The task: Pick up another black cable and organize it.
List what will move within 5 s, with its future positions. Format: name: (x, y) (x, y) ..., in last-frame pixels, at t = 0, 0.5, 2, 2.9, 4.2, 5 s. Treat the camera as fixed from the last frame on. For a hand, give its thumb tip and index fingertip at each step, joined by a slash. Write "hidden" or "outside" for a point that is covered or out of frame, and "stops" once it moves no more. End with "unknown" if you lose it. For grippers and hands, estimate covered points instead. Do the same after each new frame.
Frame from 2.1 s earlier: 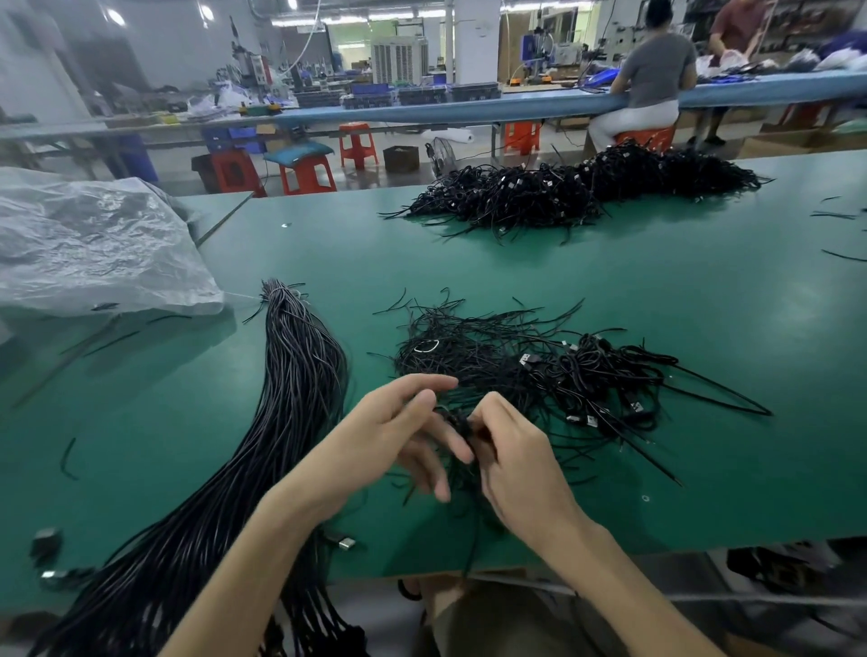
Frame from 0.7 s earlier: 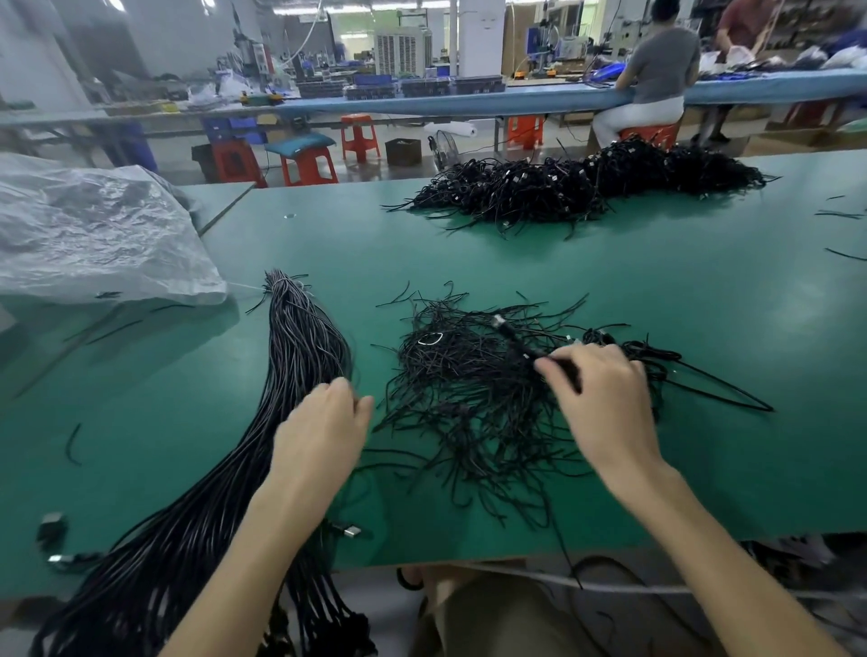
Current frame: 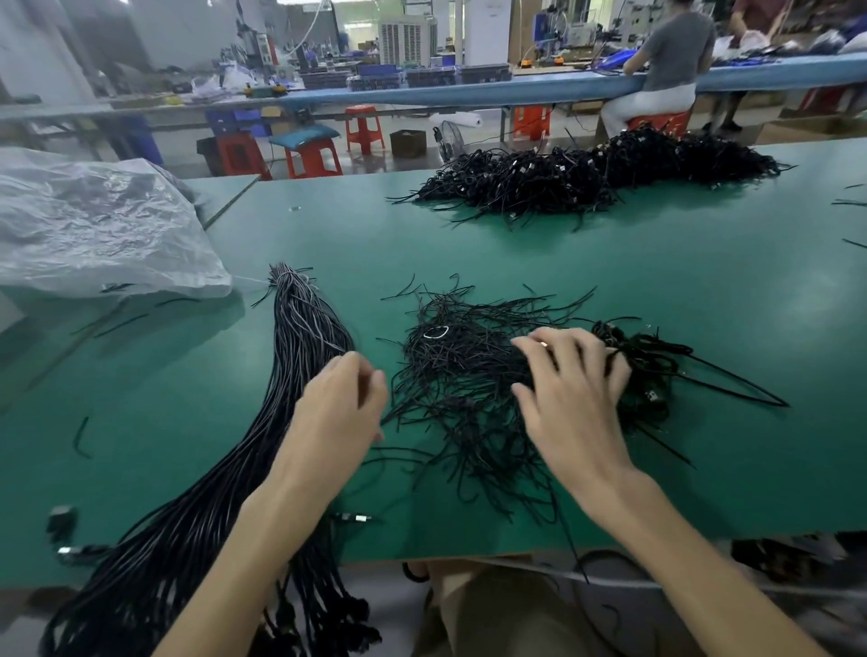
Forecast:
black USB cable: (360, 386) (454, 414) (417, 422) (436, 410) (466, 434) (410, 397)
left hand: (379, 370)/(378, 392) (440, 415)/(445, 430) (357, 322)/(386, 341) (432, 371)/(481, 364) (484, 435)/(484, 492) (409, 359)/(422, 372)
right hand: (515, 386)/(520, 340) (502, 404)/(470, 394) (435, 443)/(429, 478) (452, 396)/(468, 470) (475, 363)/(466, 357) (477, 394)/(465, 396)

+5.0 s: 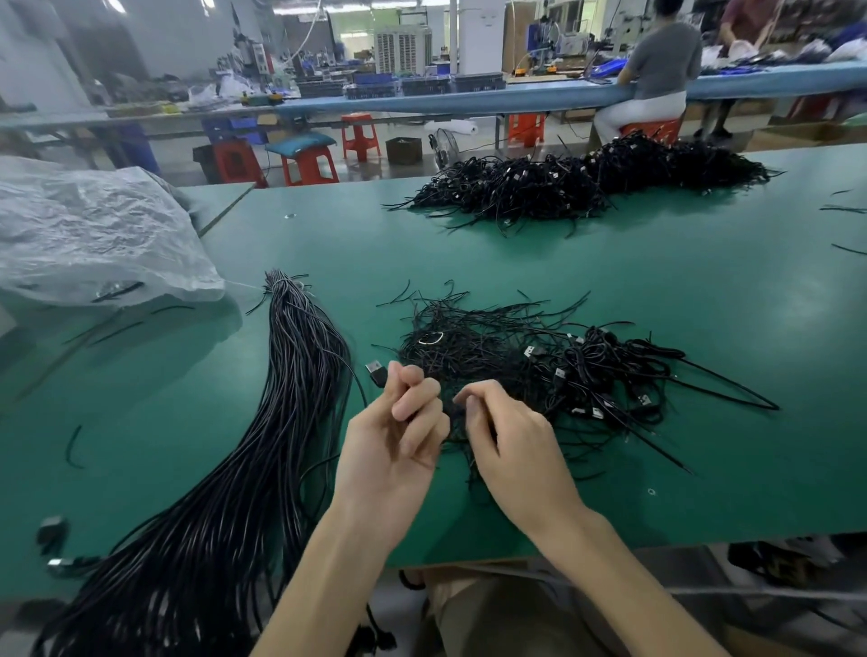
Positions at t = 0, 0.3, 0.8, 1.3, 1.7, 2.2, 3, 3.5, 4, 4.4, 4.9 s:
black USB cable: (404, 404) (421, 420) (426, 431) (437, 449) (456, 429) (431, 455) (431, 456) (432, 493) (392, 384) (356, 388) (391, 372)
left hand: (403, 365)/(415, 379) (417, 369)/(430, 409) (450, 427)/(467, 456) (469, 460)/(489, 484) (465, 443)/(453, 470) (437, 483)/(444, 449) (447, 464)/(441, 450) (449, 496)/(430, 525) (387, 397)/(394, 425) (352, 402)/(361, 432) (388, 385)/(399, 411)
right hand: (470, 400)/(459, 402) (414, 474)/(425, 368) (440, 473)/(429, 432) (444, 480)/(435, 437) (458, 448)/(452, 412) (483, 478)/(447, 457) (479, 476)/(450, 459) (488, 520)/(458, 513) (454, 424)/(461, 407) (422, 446)/(429, 441) (444, 405)/(446, 413)

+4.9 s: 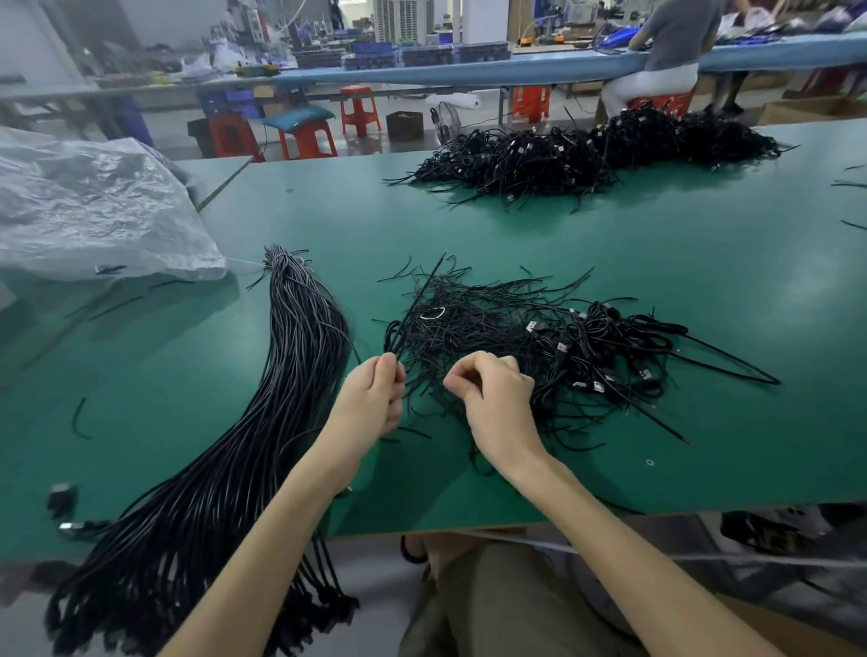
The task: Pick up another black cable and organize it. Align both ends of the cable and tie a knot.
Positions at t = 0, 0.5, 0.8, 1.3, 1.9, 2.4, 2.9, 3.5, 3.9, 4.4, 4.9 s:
black USB cable: (393, 344) (451, 376) (451, 377) (437, 372) (456, 370) (453, 369) (455, 387) (449, 382) (469, 405) (480, 381) (458, 361)
black twist tie: (454, 383) (454, 379) (447, 381) (456, 379) (464, 387) (450, 388) (440, 402) (446, 396) (473, 400) hidden hidden
left hand: (390, 357)/(401, 382) (445, 376)/(448, 407) (437, 375)/(450, 409) (428, 371)/(437, 408) (454, 382)/(459, 403) (441, 380)/(440, 417) (443, 389)/(446, 414) (435, 383)/(430, 419) (450, 383)/(467, 374) (476, 383)/(474, 371) (461, 353)/(437, 376)
right hand: (446, 377)/(448, 384) (451, 370)/(474, 368) (441, 368)/(477, 372) (475, 351)/(491, 359) (472, 371)/(473, 377) (453, 385)/(465, 400) (429, 412)/(423, 382) (454, 402)/(459, 411) (491, 412)/(485, 412) (475, 390)/(484, 405) (487, 387)/(479, 399)

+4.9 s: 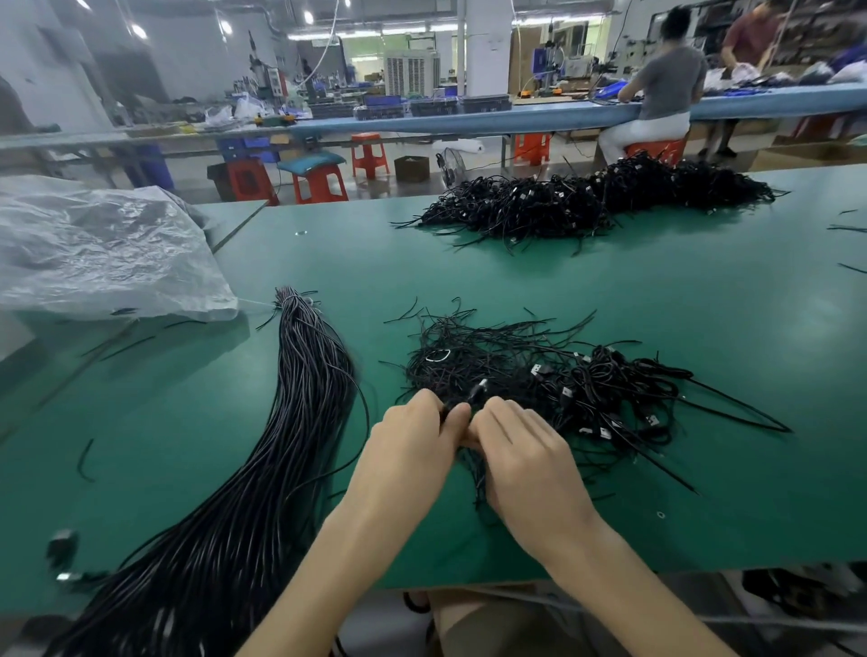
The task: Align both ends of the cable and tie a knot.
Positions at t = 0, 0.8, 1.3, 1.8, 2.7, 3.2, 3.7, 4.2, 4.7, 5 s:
black USB cable: (463, 409) (477, 429) (451, 477) (588, 372) hidden hidden hidden hidden hidden hidden
black USB cable: hidden hidden hidden hidden (441, 433) (432, 419) (433, 414) (458, 444) (471, 447) (450, 426)
left hand: (466, 401)/(442, 425) (483, 410)/(445, 447) (479, 449)/(440, 479) (378, 447)/(345, 447) (443, 443)/(424, 481) (370, 395)/(395, 395) (436, 394)/(455, 400) (468, 428)/(450, 515) (489, 450)/(492, 481) (462, 420)/(487, 438)
right hand: (492, 435)/(484, 449) (502, 426)/(501, 443) (485, 483)/(486, 412) (571, 379)/(595, 368) (499, 442)/(455, 431) (472, 450)/(468, 415) (453, 437)/(447, 482) (463, 424)/(509, 484) (486, 378)/(464, 397) (474, 391)/(458, 395)

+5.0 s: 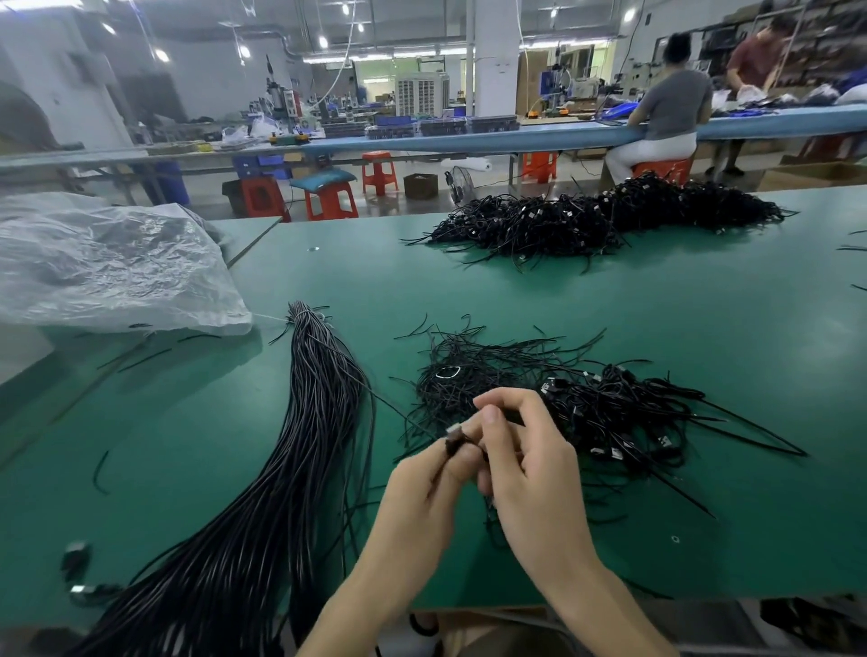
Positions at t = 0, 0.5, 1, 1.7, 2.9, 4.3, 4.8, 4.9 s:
black USB cable: (463, 444) (435, 456) (473, 464) (477, 456) (443, 470) (426, 387) (407, 370) (408, 369)
left hand: (475, 438)/(500, 457) (407, 391)/(431, 421) (479, 468)/(489, 467) (498, 456)/(488, 527) (428, 435)/(450, 466) (417, 377)/(412, 415) (400, 374)/(412, 401) (402, 374)/(412, 400)
right hand: (487, 409)/(472, 413) (488, 435)/(485, 433) (508, 389)/(496, 397) (512, 393)/(502, 392) (429, 498)/(441, 448) (491, 423)/(505, 377) (464, 403)/(484, 390) (469, 405)/(478, 399)

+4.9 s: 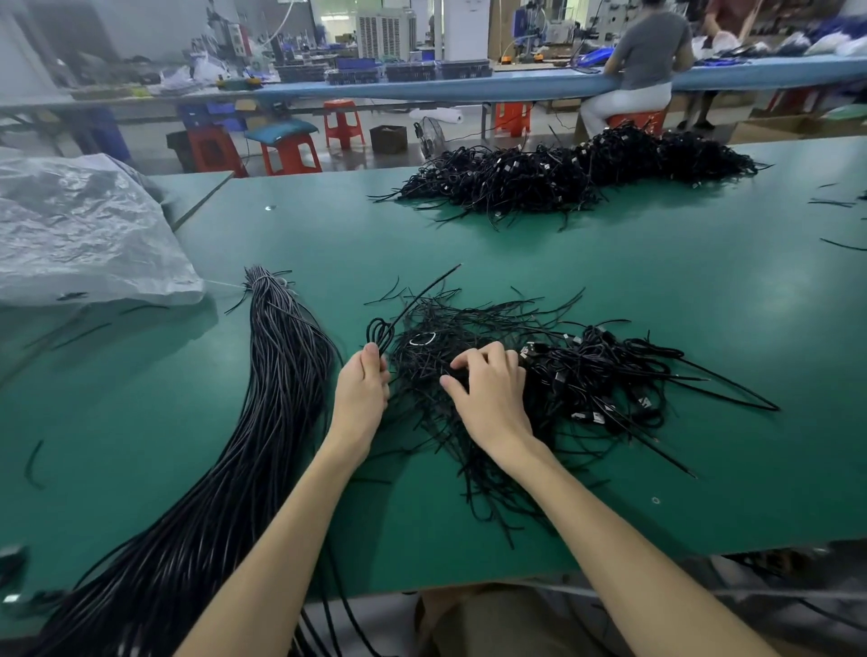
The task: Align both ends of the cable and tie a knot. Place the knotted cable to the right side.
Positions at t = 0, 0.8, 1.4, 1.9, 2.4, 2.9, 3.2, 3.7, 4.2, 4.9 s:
black USB cable: (379, 337) (384, 338) (406, 350) (419, 358) (427, 364) (425, 357) (424, 360) (436, 359) (448, 368) (423, 365)
black twist tie: hidden (479, 354) (454, 351) (452, 354) (449, 359) (441, 365) (428, 375) (438, 370) (431, 378) (421, 378)
left hand: (373, 343)/(385, 371) (375, 345)/(387, 372) (394, 348)/(401, 380) (408, 353)/(416, 381) (429, 364)/(423, 393) (416, 356)/(423, 383) (414, 355)/(415, 386) (429, 355)/(429, 388) (436, 362)/(436, 390) (412, 354)/(413, 391)
right hand: (446, 373)/(455, 366) (482, 341)/(479, 357) (480, 345)/(470, 342) (476, 350)/(470, 345) (469, 352)/(465, 347) (458, 355)/(456, 355) (436, 373)/(434, 374) (444, 355)/(442, 338) (425, 373)/(427, 360) (430, 380)/(432, 385)

